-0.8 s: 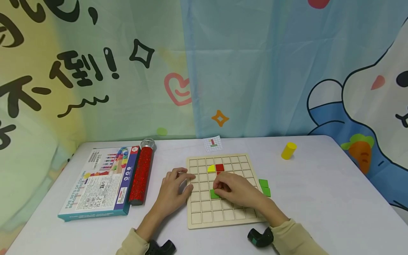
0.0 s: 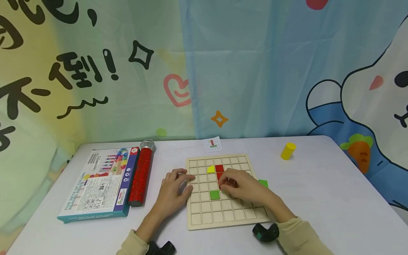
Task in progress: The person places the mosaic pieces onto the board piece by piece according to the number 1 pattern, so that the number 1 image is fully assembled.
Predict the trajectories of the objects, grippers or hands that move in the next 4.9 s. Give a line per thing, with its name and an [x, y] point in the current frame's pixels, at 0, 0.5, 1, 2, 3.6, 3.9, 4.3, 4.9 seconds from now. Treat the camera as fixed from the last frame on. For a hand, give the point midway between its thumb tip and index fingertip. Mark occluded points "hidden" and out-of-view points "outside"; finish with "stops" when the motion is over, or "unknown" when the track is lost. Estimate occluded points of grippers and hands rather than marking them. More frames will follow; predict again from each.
green square mosaic tile: [263, 183] [263, 183] [263, 183] [262, 174] [246, 179] [243, 181] [239, 184] [231, 189]
right hand: [226, 185] [247, 176] [264, 174] [267, 175] [249, 178] [247, 180] [243, 183] [235, 188]

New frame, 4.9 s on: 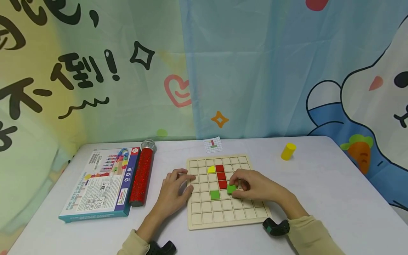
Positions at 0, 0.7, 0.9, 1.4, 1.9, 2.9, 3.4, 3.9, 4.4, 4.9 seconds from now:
green square mosaic tile: [231, 189] [226, 192] stops
green square mosaic tile: hidden hidden hidden hidden hidden [266, 192] [265, 189] [266, 185] [261, 184] [255, 185]
right hand: [236, 188] [232, 191] [230, 192] [230, 192] [240, 182] [269, 188] [270, 189] [269, 185] [264, 184] [258, 185]

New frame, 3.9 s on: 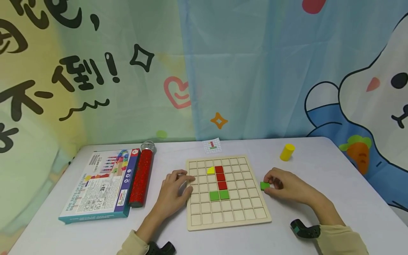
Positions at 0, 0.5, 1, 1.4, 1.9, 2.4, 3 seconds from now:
green square mosaic tile: [265, 186] [260, 184] [254, 186] [249, 188] [245, 188] [239, 191] [235, 194]
right hand: [268, 185] [263, 184] [257, 185] [252, 187] [247, 188] [242, 190] [238, 193]

